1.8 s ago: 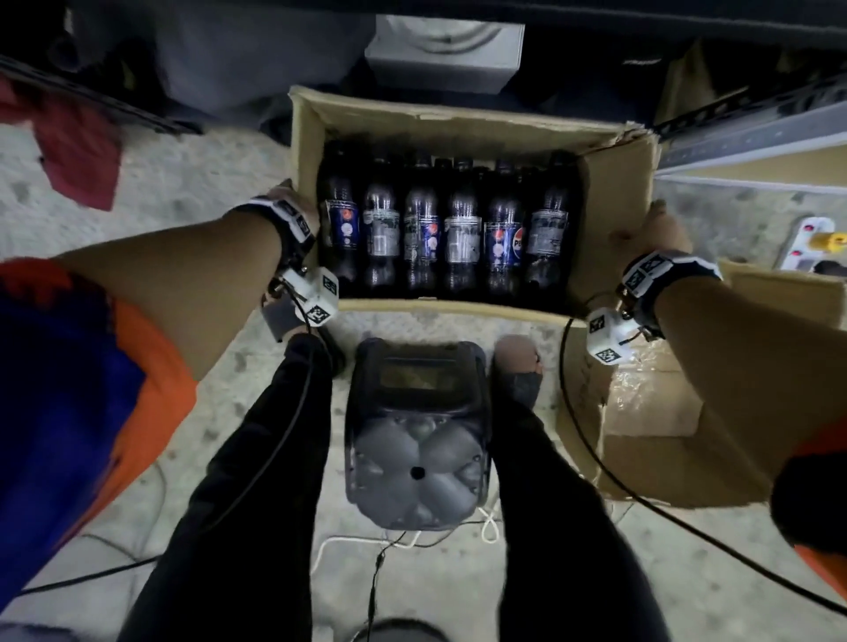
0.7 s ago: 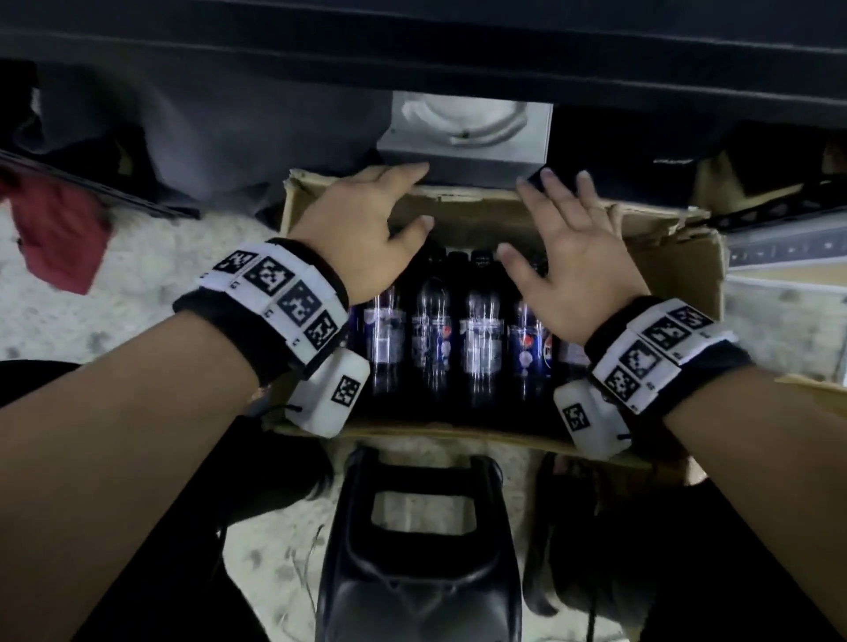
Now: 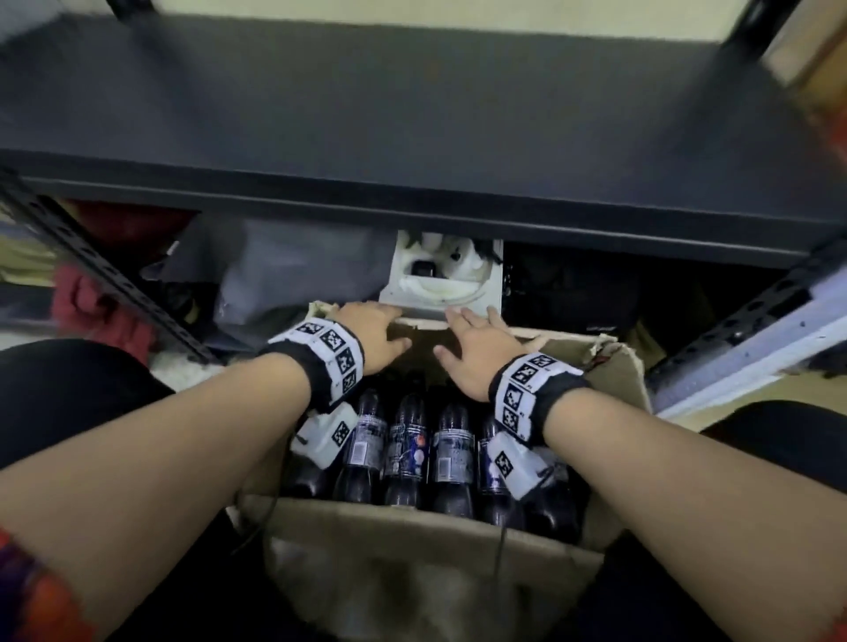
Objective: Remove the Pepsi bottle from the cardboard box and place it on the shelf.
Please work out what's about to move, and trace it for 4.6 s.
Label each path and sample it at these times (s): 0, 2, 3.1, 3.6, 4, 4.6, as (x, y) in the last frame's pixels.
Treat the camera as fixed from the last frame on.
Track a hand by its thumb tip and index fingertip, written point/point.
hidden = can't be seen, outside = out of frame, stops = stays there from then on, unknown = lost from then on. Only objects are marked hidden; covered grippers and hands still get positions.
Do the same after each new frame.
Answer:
Pepsi bottle: (495, 461) (509, 466) (500, 399) (469, 302) (505, 2) outside
Pepsi bottle: (553, 496) (547, 457) (586, 393) (673, 313) outside outside
left hand: (411, 340)/(400, 310) (534, 427)/(492, 391) (539, 357)/(504, 336) (540, 225)/(500, 201) outside outside
right hand: (437, 343)/(448, 305) (549, 422)/(554, 416) (574, 386)/(582, 358) (649, 272)/(664, 247) outside outside

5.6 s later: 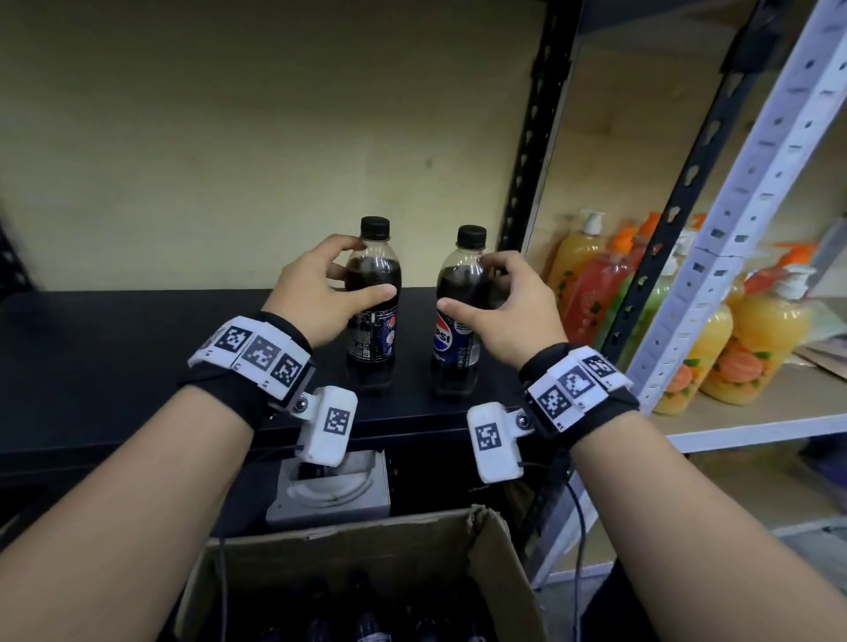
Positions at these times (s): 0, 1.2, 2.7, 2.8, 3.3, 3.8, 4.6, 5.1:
Pepsi bottle: (373, 304) (445, 272) (457, 234) (459, 233) (456, 250) stops
Pepsi bottle: (461, 311) (487, 273) (489, 236) (490, 235) (489, 250) stops
left hand: (397, 287)/(375, 242) (468, 259)/(444, 226) (479, 230)/(458, 201) (484, 230)/(458, 200) (447, 223)/(420, 195) (386, 294)/(353, 256) (351, 597)/(321, 555) (319, 626)/(287, 630)
right hand: (441, 298)/(479, 260) (478, 258)/(507, 231) (482, 225)/(509, 209) (482, 226)/(510, 207) (500, 195)/(528, 179) (481, 276)/(506, 254) (384, 605)/(409, 544) (349, 632)/(389, 576)

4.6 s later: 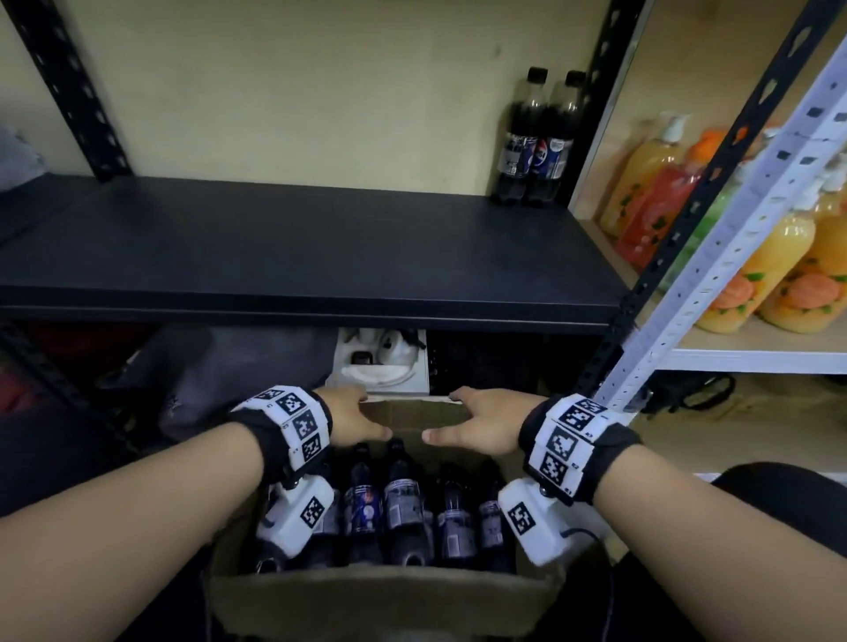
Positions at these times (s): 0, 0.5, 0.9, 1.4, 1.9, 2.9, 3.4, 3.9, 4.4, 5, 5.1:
Pepsi bottle: (361, 506) (361, 506) (361, 506) (365, 507) (373, 484) (388, 233) (393, 159) (405, 156) (404, 165) (421, 166) (423, 161)
Pepsi bottle: (404, 503) (404, 503) (404, 502) (403, 492) (424, 468) (498, 243) (494, 164) (469, 172) stops
left hand: (396, 435)/(371, 408) (366, 465)/(341, 466) (374, 469)/(351, 464) (381, 483)/(355, 459) (401, 469)/(386, 445) (416, 210)/(403, 201) (419, 143)/(407, 131) (441, 101)/(425, 134) (430, 130)/(418, 128) (444, 175)/(423, 115) (450, 169)/(425, 115)
right hand: (423, 435)/(446, 405) (391, 469)/(425, 442) (382, 488)/(407, 467) (386, 491)/(400, 461) (403, 458)/(408, 435) (464, 226)/(481, 207) (468, 149)/(489, 129) (452, 131)/(465, 140) (456, 149)/(473, 137) (458, 170)/(492, 128) (460, 168)/(496, 127)

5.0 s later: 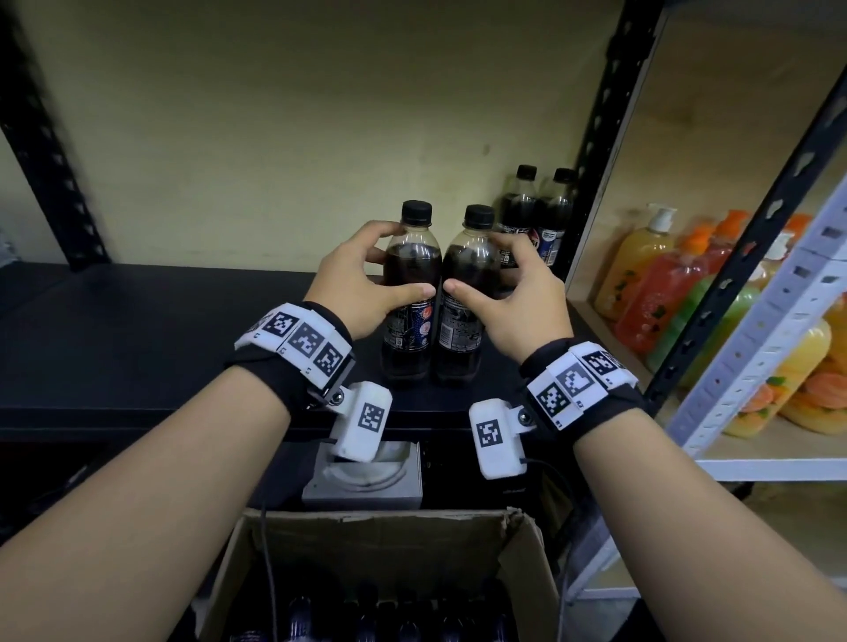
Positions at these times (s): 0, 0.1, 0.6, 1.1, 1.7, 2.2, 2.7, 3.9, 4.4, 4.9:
Pepsi bottle: (412, 291) (413, 288) (432, 258) (444, 234) (442, 222) (440, 219) (444, 219) (421, 261) stops
Pepsi bottle: (467, 294) (466, 291) (476, 264) (479, 240) (479, 228) (477, 224) (477, 225) (476, 235) stops
left hand: (436, 288)/(413, 226) (443, 284)/(415, 225) (450, 254)/(429, 210) (457, 232)/(440, 195) (455, 222)/(437, 185) (454, 214)/(437, 176) (459, 210)/(437, 179) (340, 520)/(315, 475) (292, 613)/(271, 596) (266, 589)/(255, 592)
right hand: (451, 281)/(486, 237) (453, 278)/(489, 235) (461, 248)/(495, 215) (469, 224)/(498, 196) (466, 213)/(497, 185) (466, 212)/(495, 185) (474, 206)/(500, 189) (382, 531)/(405, 471) outside/(358, 596) outside/(306, 638)

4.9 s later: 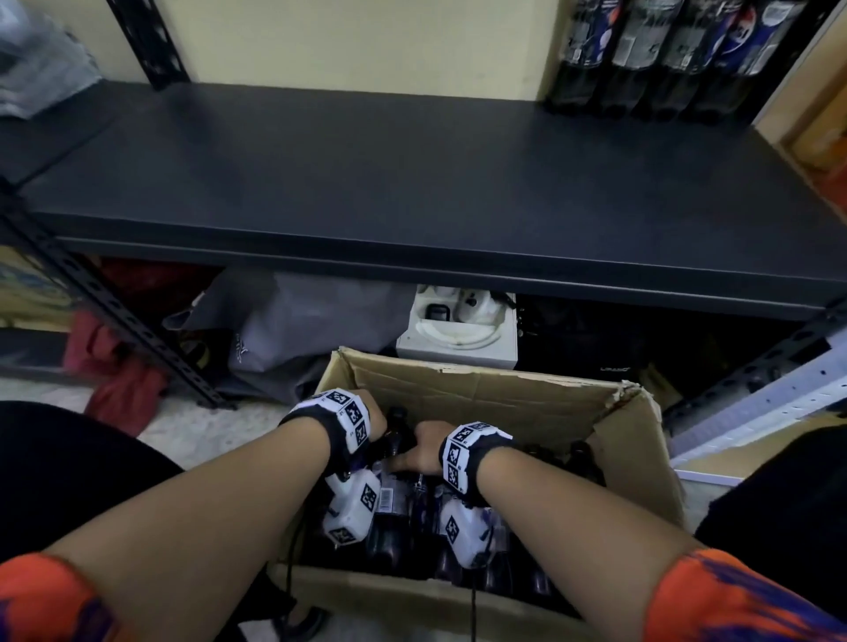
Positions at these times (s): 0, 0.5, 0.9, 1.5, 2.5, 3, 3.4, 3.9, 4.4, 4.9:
Pepsi bottle: (357, 490) (368, 485) (376, 481) (384, 481) (384, 244) (439, 51) (462, 39) (474, 37) (471, 43) (476, 14)
Pepsi bottle: (393, 492) (401, 488) (425, 471) (452, 460) (545, 201) (556, 48) (557, 48) (561, 57) (551, 55) (544, 25)
left hand: (371, 417)/(360, 419) (359, 435)/(355, 433) (403, 451)/(375, 438) (416, 450)/(407, 434) (437, 165)/(408, 150) (479, 12)/outside outside outside (489, 64)/outside (493, 33)/outside
right hand: (376, 466)/(407, 461) (389, 471)/(411, 447) (401, 455)/(437, 419) (426, 439)/(435, 411) (492, 148)/(530, 107) (512, 26)/outside (514, 14)/outside (526, 7)/outside (532, 75)/outside (530, 40)/outside

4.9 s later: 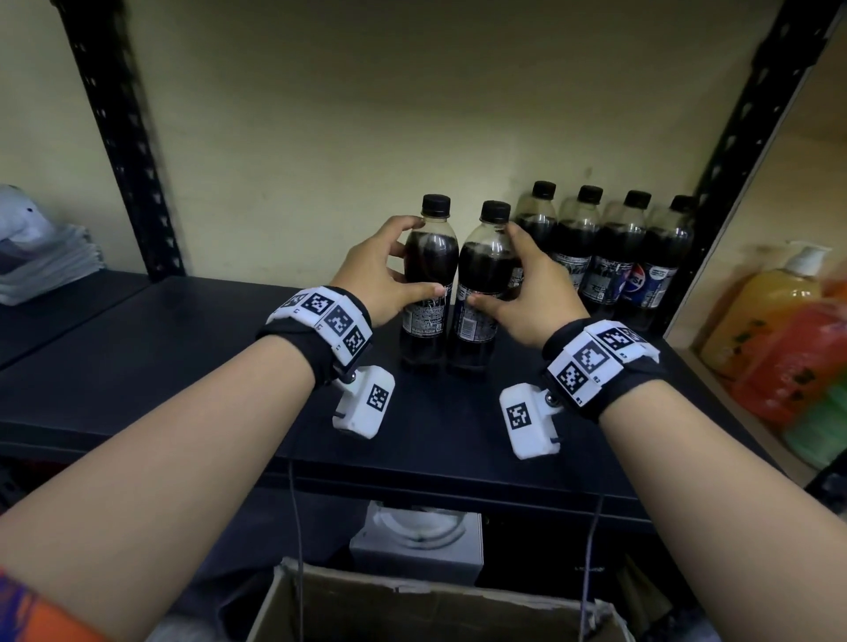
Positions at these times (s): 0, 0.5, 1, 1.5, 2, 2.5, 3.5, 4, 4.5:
Pepsi bottle: (429, 281) (438, 257) (443, 245) (443, 240) (446, 240) (440, 259) stops
Pepsi bottle: (483, 286) (487, 262) (492, 251) (490, 245) (488, 244) (480, 261) stops
left hand: (443, 291)/(423, 224) (449, 263)/(433, 208) (450, 259)/(434, 204) (452, 249)/(429, 191) (444, 250)/(425, 209) (406, 315)/(379, 280) outside outside outside
right hand: (472, 297)/(509, 223) (476, 271)/(505, 207) (476, 266)/(502, 208) (480, 254)/(507, 201) (491, 240)/(512, 207) (487, 325)/(514, 280) outside outside unknown

